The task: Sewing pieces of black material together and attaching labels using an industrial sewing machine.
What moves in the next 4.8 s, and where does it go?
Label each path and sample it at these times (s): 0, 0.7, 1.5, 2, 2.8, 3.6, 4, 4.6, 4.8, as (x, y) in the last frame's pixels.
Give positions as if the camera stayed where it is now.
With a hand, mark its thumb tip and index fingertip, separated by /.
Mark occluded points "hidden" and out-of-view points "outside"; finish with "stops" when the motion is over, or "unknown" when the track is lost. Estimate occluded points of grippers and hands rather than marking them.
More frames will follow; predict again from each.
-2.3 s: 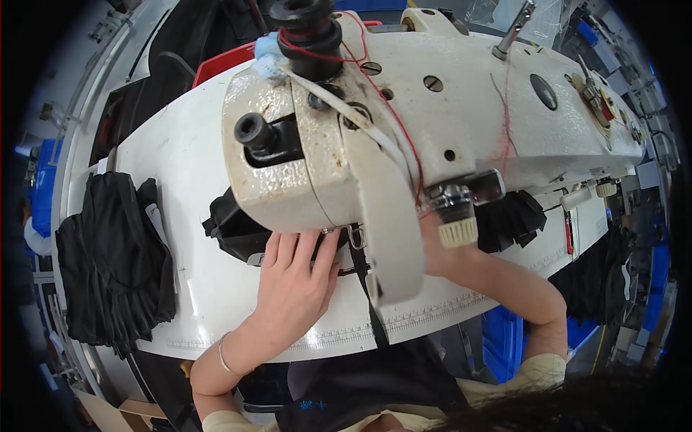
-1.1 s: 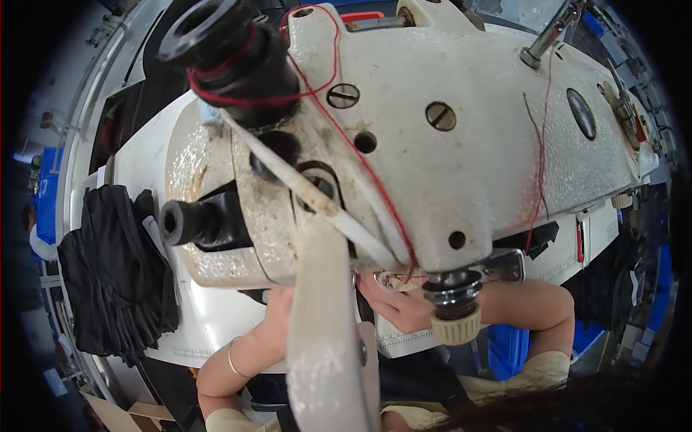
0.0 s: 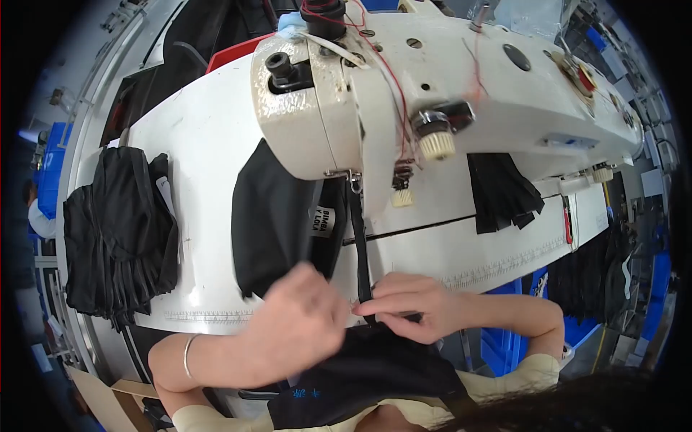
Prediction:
black fabric pouch with label: (283, 225) (281, 210) (298, 240) (278, 204) (300, 248) (300, 251) (293, 253) (309, 256) (314, 257)
black binding strip: (361, 259) (362, 272) (363, 261) (362, 253) (361, 267) (361, 262) (372, 276) (389, 299) (396, 299)
left hand: (320, 321)/(321, 315) (297, 285)/(308, 257) (322, 330)/(327, 317) (253, 239)/(259, 220) (338, 332)/(352, 312) (344, 329)/(359, 307) (339, 281)/(349, 261) (317, 246)/(334, 225) (325, 245)/(345, 228)
right hand: (386, 324)/(358, 314) (375, 352)/(350, 316) (390, 335)/(377, 318) (392, 336)/(380, 318) (389, 343)/(378, 326) (386, 347)/(376, 327) (383, 297)/(370, 275) (384, 264)/(377, 256) (390, 262)/(392, 258)

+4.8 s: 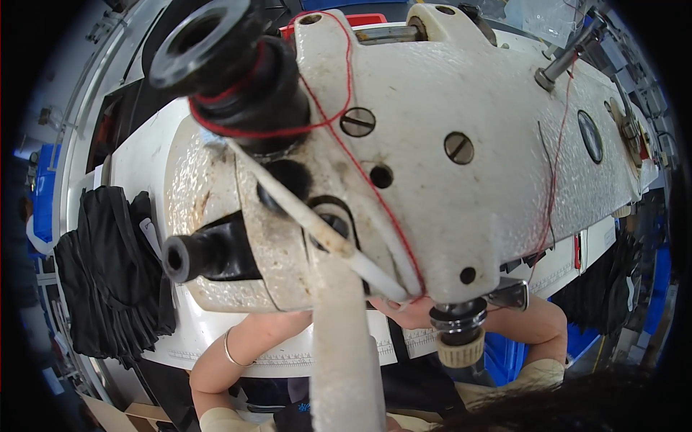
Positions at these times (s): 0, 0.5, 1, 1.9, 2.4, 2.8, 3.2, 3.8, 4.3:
black fabric pouch with label: (312, 297) (325, 297) (298, 290) (238, 272) (216, 298) (210, 279) (207, 250) (229, 240) (240, 266)
black binding strip: (398, 340) hidden hidden (341, 330) (342, 330) (335, 324) (346, 321) (357, 304) (367, 367)
left hand: (323, 283)/(343, 268) (314, 289)/(333, 273) (315, 261)/(328, 247) (273, 297)/(280, 271) (316, 285)/(308, 261) (298, 243)/(303, 232) (310, 215)/(318, 195) (257, 319)/(253, 294) (217, 322)/(214, 301)
right hand: (391, 301)/(393, 299) (376, 259)/(378, 249) (375, 278)/(369, 262) (321, 280)/(326, 279) (339, 297)/(329, 294) (360, 301)/(344, 286) (381, 286)/(360, 278) (388, 372)/(364, 365) (276, 274)/(274, 254)

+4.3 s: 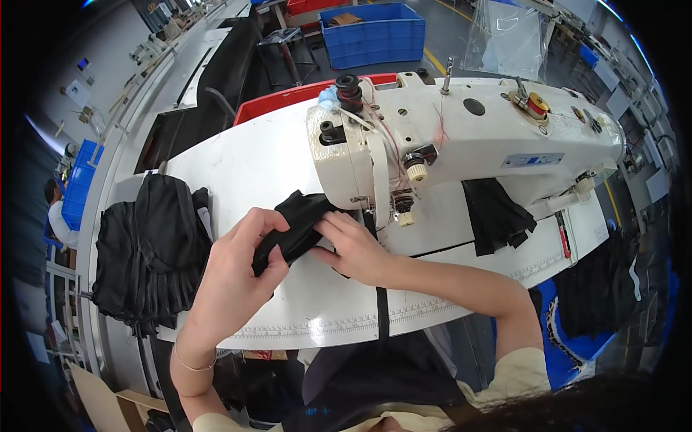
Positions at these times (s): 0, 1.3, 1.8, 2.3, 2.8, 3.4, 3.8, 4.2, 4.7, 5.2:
black fabric pouch with label: (294, 225) (268, 262) (259, 267) (265, 276) (269, 273) (272, 270) (274, 273) (269, 282) (266, 264) (264, 267)
black binding strip: (383, 300) hidden hidden (380, 277) (381, 280) (382, 278) hidden hidden hidden (371, 288)
left hand: (272, 251)/(278, 228) (341, 274)/(347, 264) (337, 276)/(347, 259) (345, 272)/(357, 252) (345, 266)/(359, 242) (352, 277)/(360, 257) (351, 280)/(358, 253) (352, 273)/(355, 256) (356, 266)/(353, 236) (343, 266)/(358, 251)
right hand: (315, 248)/(315, 231) (381, 275)/(367, 250) (384, 281)/(374, 269) (394, 280)/(397, 276) (397, 285)/(400, 278) (396, 277)/(395, 270) (395, 276)/(392, 268) (393, 283)/(388, 276) (394, 277)/(391, 270) (400, 284)/(392, 275)

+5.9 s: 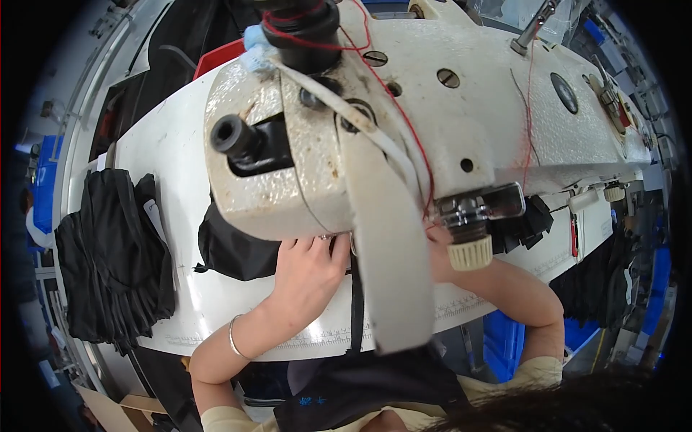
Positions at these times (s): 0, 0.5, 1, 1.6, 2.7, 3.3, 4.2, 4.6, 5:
black fabric pouch with label: (238, 248) (256, 241) (245, 266) (253, 294) (309, 269) (302, 277) (272, 269) (306, 303) (307, 303)
black binding strip: (357, 302) (357, 300) (358, 339) (362, 296) (367, 282) (367, 289) (368, 285) stops
left hand: (333, 255)/(343, 232) (329, 258)/(332, 248) (323, 267)/(341, 245) (324, 275)/(351, 252) (342, 347)/(354, 340) (344, 346)/(354, 334) (305, 339)/(327, 320) (360, 338)/(366, 323) (360, 337)/(367, 321)
right hand: (391, 254)/(396, 244) (383, 266)/(362, 253) (386, 276)/(372, 262) (388, 290)/(376, 272) (396, 331)/(383, 321) (396, 336)/(385, 323) stops

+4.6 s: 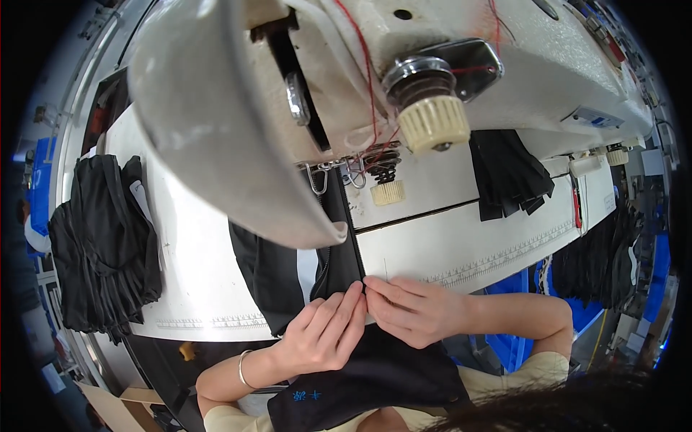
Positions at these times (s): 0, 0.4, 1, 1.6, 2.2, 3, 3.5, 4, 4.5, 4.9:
black fabric pouch with label: (290, 275) (291, 276) (269, 256) hidden hidden (256, 229) (289, 240) (267, 212) (238, 221) (287, 245)
left hand: (349, 314)/(355, 297) (349, 312)/(356, 295) (329, 275)/(345, 253) (315, 239)/(315, 217) (320, 240)/(315, 235) (320, 230)/(342, 205) (326, 325)/(345, 311) (227, 201)/(231, 202) (205, 252)/(215, 233) (332, 328)/(339, 312)
right hand: (392, 313)/(379, 298) (392, 312)/(379, 297) (388, 289)/(370, 268) (377, 251)/(377, 245) (378, 241)/(372, 228) (382, 235)/(381, 224) (376, 313)/(365, 305) (380, 308)/(369, 302) (384, 307)/(368, 297) (388, 318)/(376, 308)

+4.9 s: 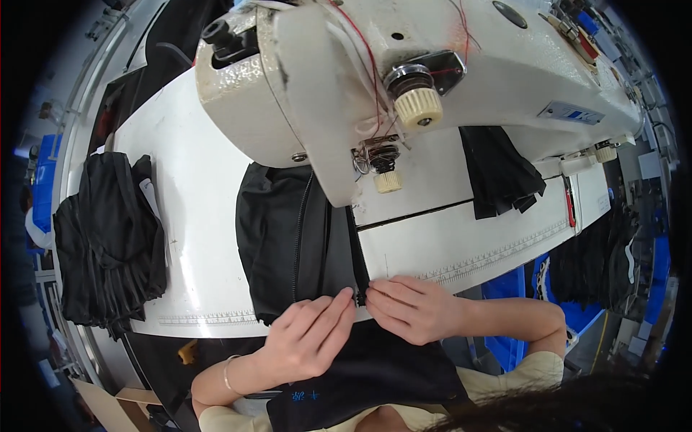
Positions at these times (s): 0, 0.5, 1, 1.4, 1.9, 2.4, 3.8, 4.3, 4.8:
black fabric pouch with label: (294, 240) (298, 262) hidden hidden hidden hidden (222, 129) (256, 181) (444, 300)
left hand: (335, 321)/(343, 305) (347, 319)/(358, 301) (340, 311)/(355, 290) (324, 265)/(338, 242) (332, 263)/(333, 239) (317, 245)/(312, 256) (317, 204)/(320, 191) (307, 255)/(319, 241) (375, 371)/(397, 356)
right hand: (389, 314)/(378, 303) (391, 316)/(379, 301) (388, 310)/(375, 292) (390, 255)/(381, 244) (386, 247)/(381, 239) (377, 241)/(361, 224) (377, 224)/(377, 210) (374, 212)/(371, 212) (476, 305)/(461, 259)

